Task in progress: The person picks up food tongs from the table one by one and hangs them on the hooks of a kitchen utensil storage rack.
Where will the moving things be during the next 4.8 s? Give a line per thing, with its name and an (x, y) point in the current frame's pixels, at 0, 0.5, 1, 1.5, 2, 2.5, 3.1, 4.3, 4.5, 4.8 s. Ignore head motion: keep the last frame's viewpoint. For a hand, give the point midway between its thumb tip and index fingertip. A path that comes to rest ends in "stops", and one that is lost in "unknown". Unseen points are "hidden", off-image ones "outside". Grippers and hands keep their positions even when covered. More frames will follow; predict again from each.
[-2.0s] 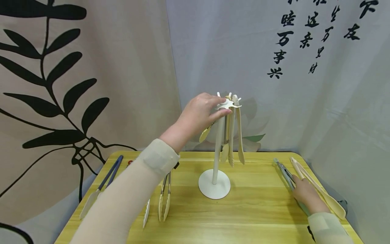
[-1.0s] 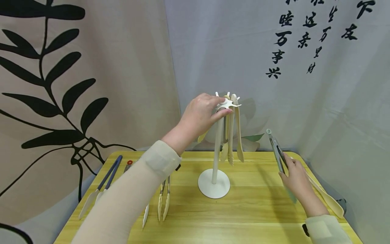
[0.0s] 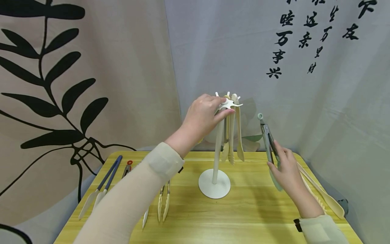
green silicone and steel tongs: (270, 150) (267, 146) (265, 145) (261, 142) (257, 140) (253, 139) (250, 139) (244, 140) (242, 139) (241, 139)
right hand: (268, 151) (264, 149) (262, 147) (258, 145) (254, 144) (250, 142) (247, 141) (240, 143) stops

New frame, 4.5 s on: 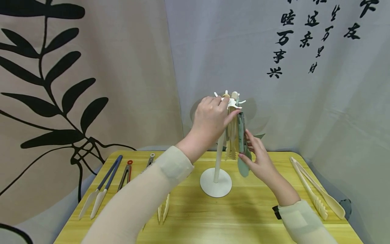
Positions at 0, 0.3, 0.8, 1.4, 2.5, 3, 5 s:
green silicone and steel tongs: (243, 140) (241, 139) (234, 137) stops
right hand: (239, 143) (238, 142) (235, 145) (241, 149) (269, 156) (282, 161) unknown

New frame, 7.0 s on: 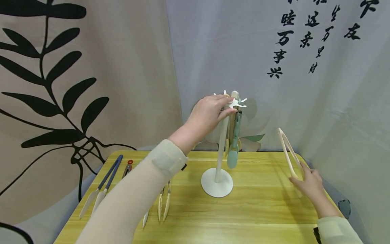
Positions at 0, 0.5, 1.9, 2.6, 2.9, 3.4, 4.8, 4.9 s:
cream plastic tongs: (293, 159) (289, 151) (274, 139) (269, 136) (265, 134) (262, 134) (256, 133) (256, 133)
right hand: (292, 168) (289, 164) (272, 156) (265, 155) (261, 155) (258, 155) (253, 155) (252, 154)

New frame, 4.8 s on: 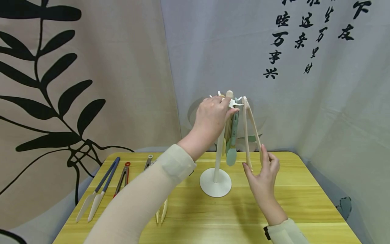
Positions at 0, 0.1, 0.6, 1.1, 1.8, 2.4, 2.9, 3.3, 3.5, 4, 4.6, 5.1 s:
cream plastic tongs: (252, 134) (252, 134) (252, 133) (248, 134) (241, 134) (237, 136) (234, 135) stops
left hand: (231, 104) (231, 104) (230, 104) (231, 103) (230, 104) (230, 104) (231, 104) (232, 103) (230, 101) (198, 106) (168, 156) (161, 176)
right hand: (249, 155) (249, 155) (248, 155) (246, 155) (235, 160) (233, 159) (236, 161) (240, 162) (242, 163) (246, 162) (252, 147) (248, 108)

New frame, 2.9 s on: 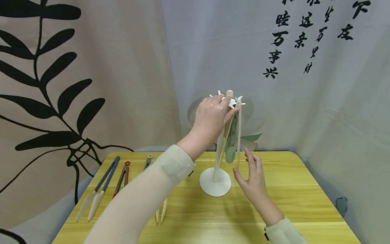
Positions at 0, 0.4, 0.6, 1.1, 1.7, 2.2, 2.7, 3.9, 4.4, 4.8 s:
pale yellow silicone and steel tongs: (163, 209) (163, 209) (163, 209) (163, 209) (163, 209) (163, 209) (163, 209) (161, 193) (165, 195) (164, 190)
left hand: (231, 103) (232, 102) (231, 101) (199, 105) (168, 155) (161, 175) (160, 180) (162, 189) (162, 191) (159, 185)
right hand: (236, 160) (240, 161) (242, 162) (246, 161) (252, 146) (248, 108) (223, 95) (219, 102) (220, 103) (222, 104)

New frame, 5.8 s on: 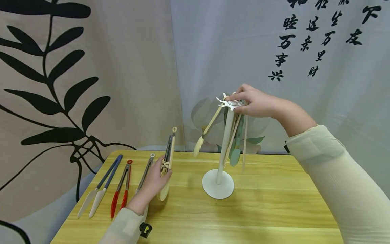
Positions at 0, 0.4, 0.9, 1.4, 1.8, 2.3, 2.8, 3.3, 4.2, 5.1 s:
pale yellow silicone and steel tongs: (168, 163) (173, 156) (179, 150) (185, 143) (191, 136) (197, 132) (199, 132) (201, 131) (206, 133) (209, 135)
left hand: (165, 162) (169, 157) (175, 153) (181, 147) (185, 141) (189, 138) (192, 138) (195, 137) (198, 139) (201, 142)

